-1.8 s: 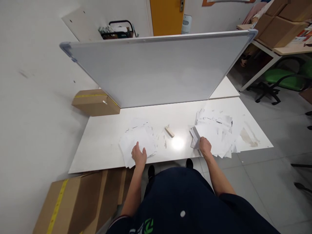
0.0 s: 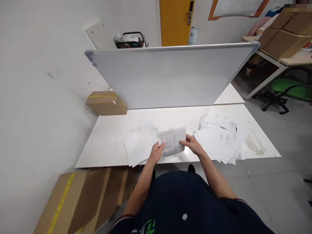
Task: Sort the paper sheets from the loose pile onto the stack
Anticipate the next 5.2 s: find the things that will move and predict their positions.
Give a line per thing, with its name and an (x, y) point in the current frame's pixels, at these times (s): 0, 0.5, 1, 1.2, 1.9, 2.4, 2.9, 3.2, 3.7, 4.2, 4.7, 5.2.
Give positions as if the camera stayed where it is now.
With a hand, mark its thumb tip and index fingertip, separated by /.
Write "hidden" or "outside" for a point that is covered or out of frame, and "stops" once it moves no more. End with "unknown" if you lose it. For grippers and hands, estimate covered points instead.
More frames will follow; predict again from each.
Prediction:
paper sheets with small printed tables: (172, 142) (172, 145) (172, 140) (175, 144) (182, 148) (189, 147) (188, 145) (188, 144) (177, 143) (157, 144) (139, 145) (138, 147)
paper sheets with four printed boxes: hidden hidden hidden hidden hidden hidden hidden hidden hidden hidden (200, 141) (183, 138)
left hand: (165, 143)/(167, 139) (167, 146)/(167, 144) (165, 144)/(162, 137) (165, 146)/(163, 138) (171, 146)/(173, 143) (171, 145)/(172, 141) (172, 145)/(176, 138) (172, 146)/(176, 138) (169, 145)/(171, 145) unknown
right hand: (181, 141)/(179, 136) (179, 146)/(177, 144) (182, 141)/(180, 140) (187, 143)/(184, 143) (190, 143)/(188, 143) (195, 147)/(194, 148) (193, 142)/(193, 143) (193, 141)/(193, 142) (186, 141)/(185, 143) (203, 143)/(209, 138) (208, 146)/(207, 146) (192, 139)/(196, 142)

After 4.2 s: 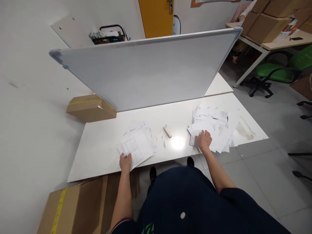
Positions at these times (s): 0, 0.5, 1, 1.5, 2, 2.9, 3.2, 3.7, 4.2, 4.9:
paper sheets with small printed tables: (151, 145) (133, 148) (132, 151) stops
paper sheets with four printed boxes: hidden (194, 134) (177, 135) (161, 146) (169, 142) (165, 142) (165, 144) (167, 146) (169, 147) (187, 146)
right hand: (198, 136)/(203, 131) (203, 138)/(201, 138) (186, 135)/(190, 138) (191, 131)/(195, 134) (182, 133)/(182, 133) (175, 141)/(172, 139) (175, 143)/(172, 140) (183, 144)/(178, 145) (180, 144)/(177, 145) (193, 142)/(192, 144)

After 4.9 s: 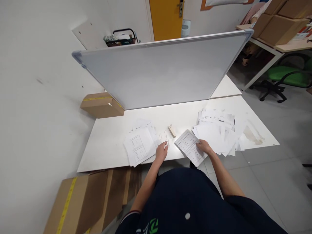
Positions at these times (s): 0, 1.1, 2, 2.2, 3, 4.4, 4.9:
paper sheets with four printed boxes: (191, 147) (186, 142) (137, 143) (137, 147) stops
paper sheets with printed grids: hidden hidden hidden hidden (178, 141) (166, 140) (175, 139)
left hand: (167, 146)/(167, 142) (171, 144)/(175, 136) (134, 149)/(133, 148) (133, 150)/(125, 149) (170, 143)/(170, 139) (164, 140)/(164, 138) (165, 138)/(168, 137)
right hand: (197, 144)/(196, 145) (191, 142)/(191, 141) (197, 138)/(199, 136) (202, 140)/(207, 137) (190, 138)/(189, 142) (203, 130)/(201, 131) (187, 132)/(187, 135)

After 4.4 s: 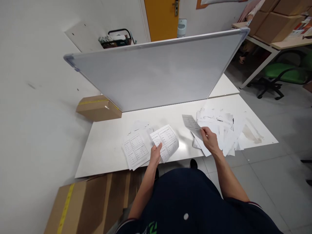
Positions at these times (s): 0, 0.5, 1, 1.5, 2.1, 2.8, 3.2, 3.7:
paper sheets with printed grids: (165, 142) (173, 141) (171, 142) (172, 145) (171, 144) (179, 147) (189, 148) (187, 143)
left hand: (163, 142)/(163, 141) (163, 141)/(167, 139) (164, 144)/(166, 142) (166, 147)/(166, 144) (165, 148)/(160, 140) (167, 146)/(168, 146) (166, 148)/(167, 145) (170, 144)/(171, 137)
right hand: (201, 131)/(200, 132) (186, 134)/(185, 137) (180, 141)/(177, 138) (178, 143)/(176, 142) (185, 142)/(182, 142) (185, 141)/(183, 141) (195, 145)/(195, 146) (193, 141)/(192, 140)

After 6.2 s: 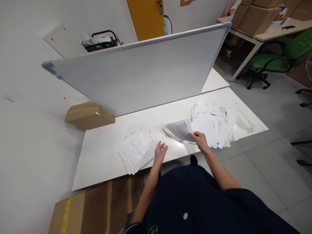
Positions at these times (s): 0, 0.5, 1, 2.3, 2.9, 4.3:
plain white paper sheets: (180, 130) (166, 141) (172, 139) (170, 144) (171, 146) (184, 140)
left hand: (166, 146)/(161, 141) (160, 142)/(162, 142) (156, 141)/(159, 140) (164, 147)/(164, 145) (166, 150)/(164, 144) (170, 144)/(169, 137)
right hand: (190, 133)/(192, 137) (194, 130)/(195, 134) (187, 128)/(189, 132) (177, 142)/(176, 142) (182, 143)/(179, 144) (188, 135)/(189, 136)

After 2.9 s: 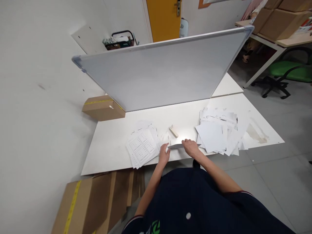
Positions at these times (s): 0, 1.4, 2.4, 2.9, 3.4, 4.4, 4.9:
plain white paper sheets: (176, 146) (190, 142) (180, 143) (143, 146) stops
white paper sheet: hidden hidden hidden (208, 132) (204, 130) (172, 146) (167, 140)
left hand: (170, 149)/(169, 144) (175, 144)/(175, 137) (174, 144)/(174, 144) (137, 151)/(129, 152) (145, 150)/(136, 145) (167, 144)/(168, 143) (163, 142)/(163, 141)
right hand: (187, 145)/(184, 145) (194, 137)/(194, 139) (190, 139)/(189, 141) (201, 137)/(205, 134) (204, 135)/(203, 137) (197, 136)/(201, 134) (200, 133)/(199, 132)

